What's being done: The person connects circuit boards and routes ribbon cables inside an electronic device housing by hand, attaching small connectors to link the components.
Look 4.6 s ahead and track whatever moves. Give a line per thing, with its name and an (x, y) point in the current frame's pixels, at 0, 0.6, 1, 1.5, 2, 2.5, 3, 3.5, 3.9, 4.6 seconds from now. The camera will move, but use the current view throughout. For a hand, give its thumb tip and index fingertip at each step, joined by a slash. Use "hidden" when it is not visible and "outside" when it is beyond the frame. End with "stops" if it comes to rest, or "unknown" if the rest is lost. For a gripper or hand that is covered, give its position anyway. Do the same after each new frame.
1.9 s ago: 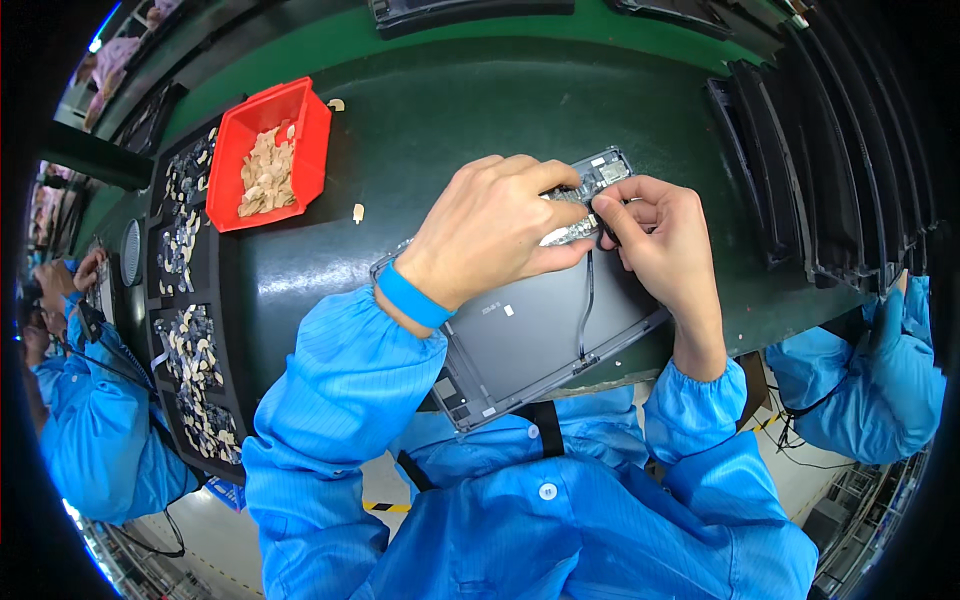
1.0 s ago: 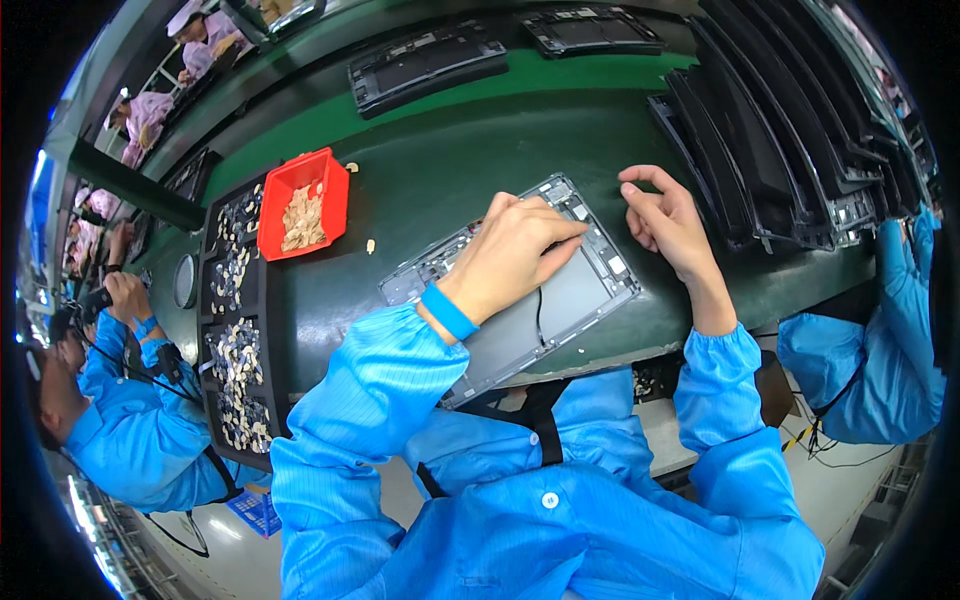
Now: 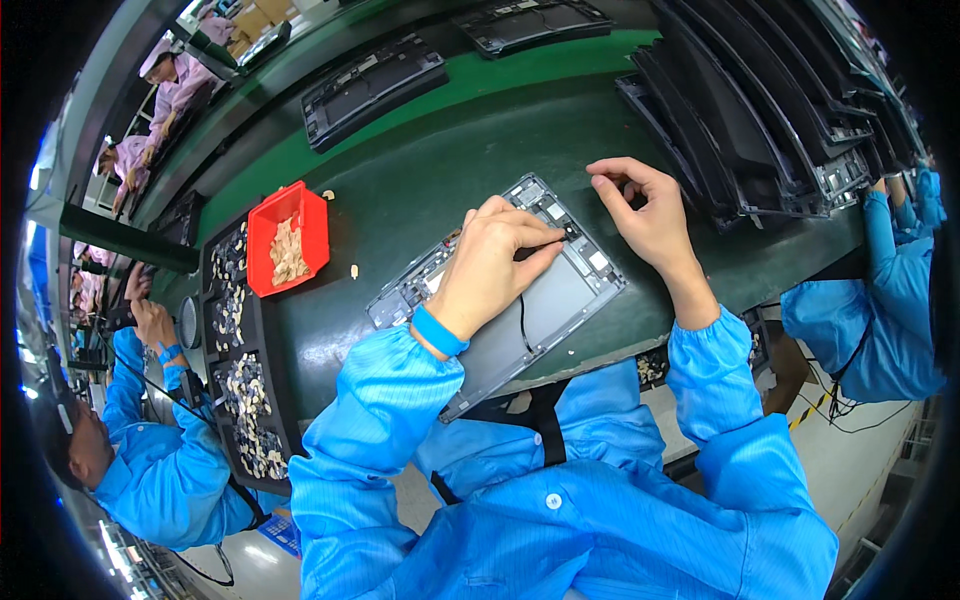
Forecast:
gray tablet housing with circuit board: (498, 294) (501, 291) (498, 293) (462, 301) (464, 318) (292, 134) (182, 202) stops
gray tablet housing with circuit board: (533, 24) (533, 24) (533, 24) (533, 24) (533, 24) (533, 24) (533, 24) (299, 121) (373, 100) (477, 239)
left hand: (556, 253)/(560, 235) (565, 244)/(565, 230) (578, 260)/(570, 240) (603, 305)/(582, 237) (604, 326)/(603, 262) (425, 351)/(391, 310) (432, 351)/(406, 318) (426, 340)/(398, 306) (230, 278)/(220, 268) (295, 167)/(295, 167)
right hand: (597, 181)/(591, 169) (596, 185)/(590, 171) (592, 186)/(587, 173) (593, 233)/(595, 222) (593, 224)/(591, 238) (496, 16)/(494, 39) (297, 86)/(308, 79) (359, 60)/(376, 65) (463, 26)/outside (355, 208)/(325, 150)

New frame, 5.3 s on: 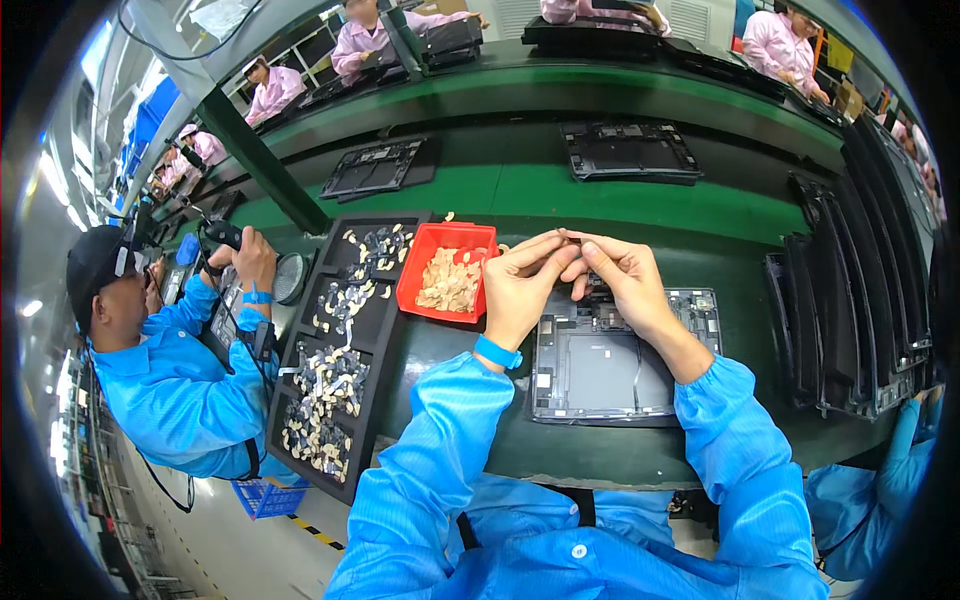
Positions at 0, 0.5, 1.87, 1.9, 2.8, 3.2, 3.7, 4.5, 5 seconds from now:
gray tablet housing with circuit board: (626, 355) (626, 355) (626, 355) (626, 355) (626, 355) (626, 355) (626, 355) (620, 413) (625, 409)
small black ribbon cable: (570, 238) (568, 244) (553, 244) (559, 241) (563, 263) (564, 245) (593, 239) (685, 337) (699, 333)
beige adhesive backing tab: (562, 232) (562, 236) (533, 239) (517, 231) hidden hidden hidden hidden hidden
left hand: (566, 253)/(562, 232) (567, 251)/(560, 231) (535, 250)/(530, 254) (516, 244)/(511, 245) (552, 254)/(553, 249) (503, 229)/(493, 227) (589, 282)/(578, 265) (605, 344)/(629, 344) (619, 339)/(640, 325)
right hand: (584, 249)/(561, 234) (584, 254)/(562, 235) (573, 259)/(553, 245) (575, 257)/(556, 242) (565, 276)/(549, 276) (578, 265)/(564, 234) (585, 244)/(571, 247) (685, 318)/(682, 314) (699, 308)/(696, 311)

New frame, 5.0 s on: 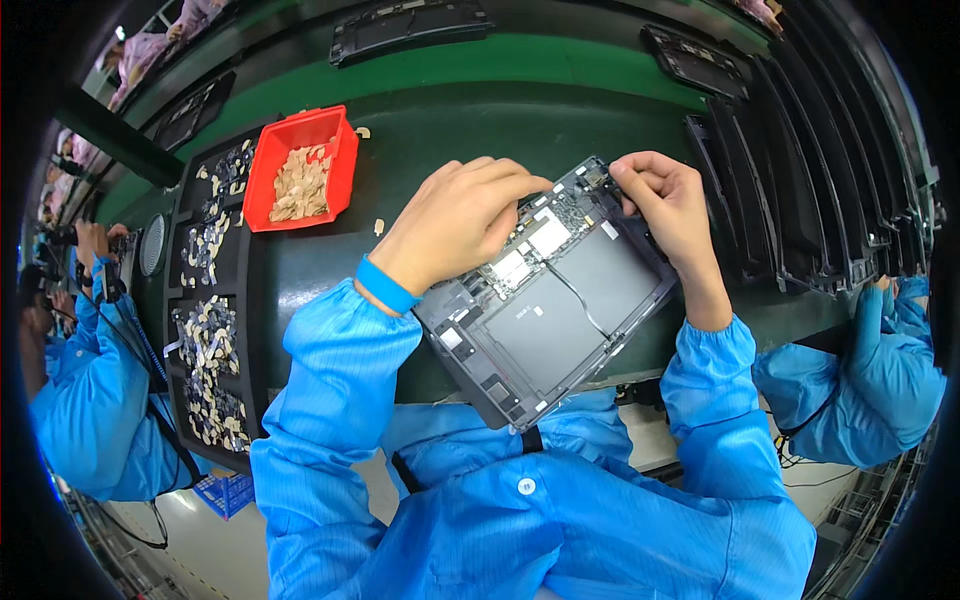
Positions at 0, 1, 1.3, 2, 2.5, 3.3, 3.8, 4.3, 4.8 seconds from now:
small black ribbon cable: (619, 195) (592, 216) (590, 216) stops
left hand: (520, 208)/(544, 189) (538, 232)/(571, 219) (534, 234)/(570, 221) (544, 227)/(567, 219) (546, 230)/(568, 218) (558, 232)/(566, 219) stops
right hand: (616, 166)/(612, 171) (597, 207)/(600, 215) (597, 209)/(600, 216) (597, 210)/(601, 216) (595, 212)/(597, 218) (589, 211)/(593, 214) stops

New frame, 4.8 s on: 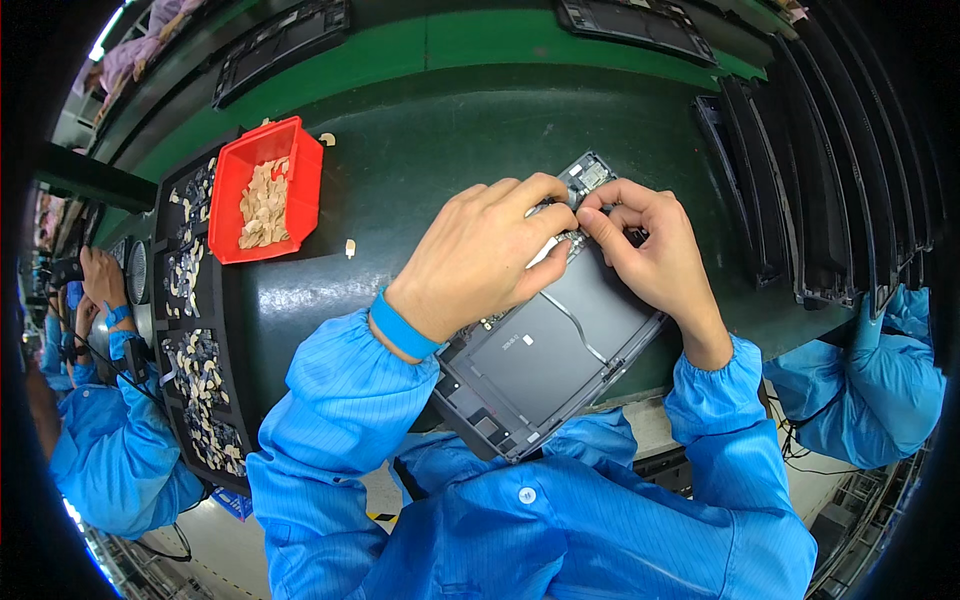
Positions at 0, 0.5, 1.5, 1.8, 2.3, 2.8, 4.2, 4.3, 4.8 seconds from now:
gray tablet housing with circuit board: (281, 49) (281, 49) (281, 49) (281, 49) (281, 49) (281, 49) (217, 70) (221, 71) (227, 82)
small black ribbon cable: (579, 222) (577, 222) (577, 223) (578, 223) (580, 222) (599, 213) (610, 229) (609, 232) hidden
left hand: (556, 247)/(563, 226) (554, 248)/(560, 226) (557, 246)/(561, 225) (559, 246)/(560, 226) (562, 243)/(563, 223) (550, 234)/(554, 216) (225, 98)/(193, 113) (220, 104)/(184, 122) (199, 109)/(181, 139)
right hand: (585, 217)/(589, 216) (586, 219)/(587, 216) (583, 217)/(585, 216) (582, 219)/(585, 215) (585, 218)/(590, 215) (592, 198)/(594, 205) (608, 199)/(610, 209) (612, 209)/(615, 217) (613, 234)/(617, 233)

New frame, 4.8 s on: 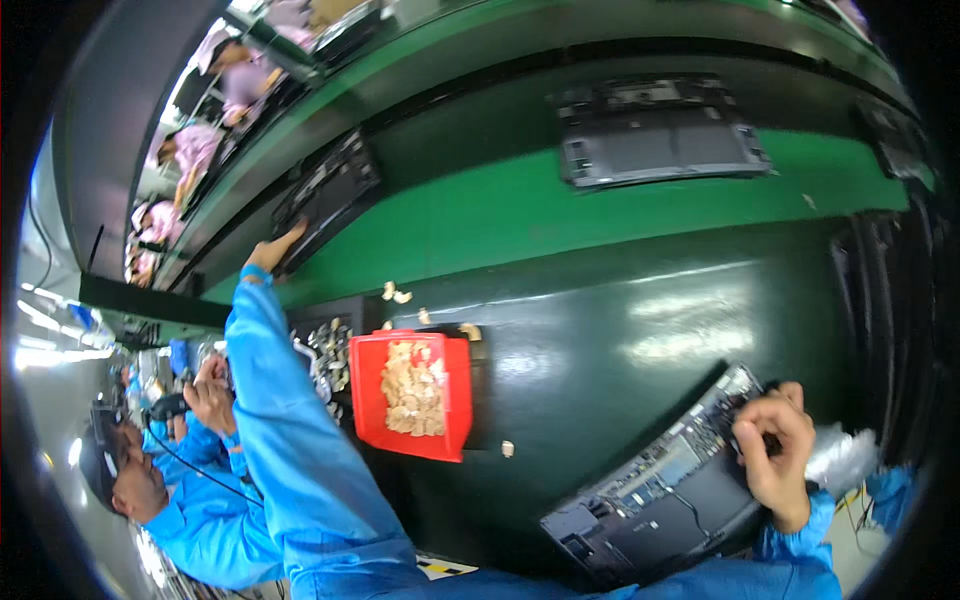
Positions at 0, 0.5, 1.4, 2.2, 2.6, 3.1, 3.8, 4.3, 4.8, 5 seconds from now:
gray tablet housing with circuit board: (667, 487) (675, 505) (683, 502) (676, 516) (665, 552) (670, 550) (664, 564) stops
gray tablet housing with circuit board: (326, 195) (422, 150) (743, 394) stops
gray tablet housing with circuit board: (657, 132) (657, 132) (587, 121) (755, 334) stops
small black ribbon cable: hidden hidden hidden hidden hidden (775, 435) (738, 532) (723, 538) stops
left hand: (301, 226)/(286, 246) (316, 146)/(335, 155) (506, 128)/(485, 145) (671, 317)/(617, 234) (646, 500)/(646, 467) (703, 502)/(709, 431) (683, 541)/(703, 529) (675, 542)/(688, 530) stops
right hand: (740, 426)/(743, 426) (695, 459)/(696, 450) (662, 493)/(657, 478) (740, 471)/(740, 462) (755, 513)/(755, 509) (778, 436)/(772, 425) (739, 533)/(737, 528) (729, 527)/(728, 524) stops

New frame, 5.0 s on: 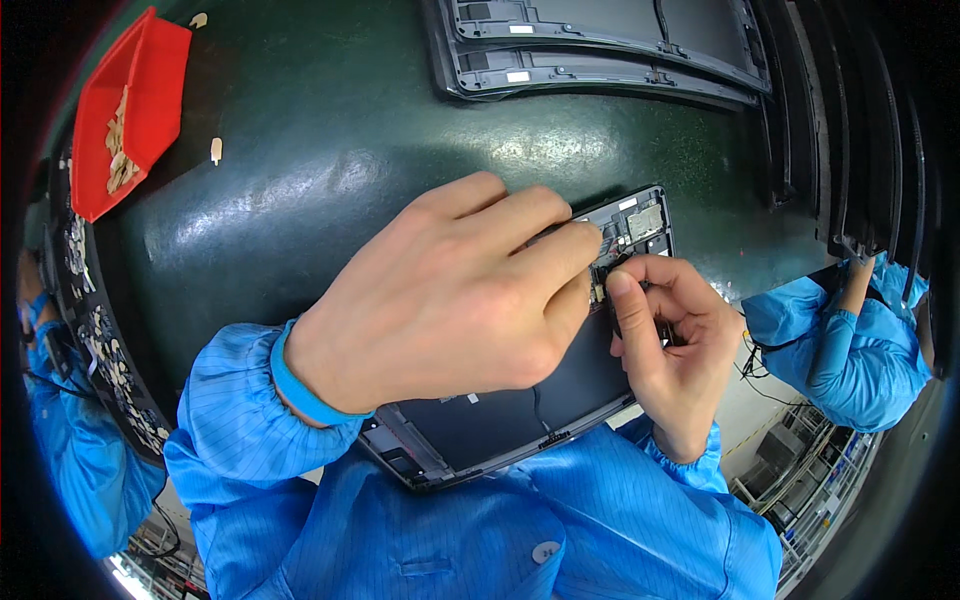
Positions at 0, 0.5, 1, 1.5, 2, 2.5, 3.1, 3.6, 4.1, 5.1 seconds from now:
gray tablet housing with circuit board: (521, 340) (519, 341) (511, 351) (524, 346) (538, 339) (536, 337) (537, 338) (538, 334) (526, 334) (597, 193)
small black ribbon cable: (609, 292) (608, 292) (621, 293) (658, 301) (651, 294) (648, 298) (635, 291) (645, 288) hidden hidden
left hand: (527, 300)/(544, 276) (525, 303)/(552, 277) (532, 287)/(565, 264) (624, 329)/(644, 302) (627, 324)/(647, 300) (609, 331)/(638, 309) (619, 325)/(641, 306) (620, 320)/(650, 296) (620, 338)/(643, 297) (558, 489)/(567, 422)
right hand: (613, 281)/(618, 277) (614, 275)/(614, 273) (668, 263)/(692, 243) (723, 244)/(722, 223) (650, 296)/(660, 281) (674, 274)/(676, 268) (672, 273)/(674, 267) (674, 273)/(675, 268) (676, 271)/(674, 266) (803, 210)/(810, 144)

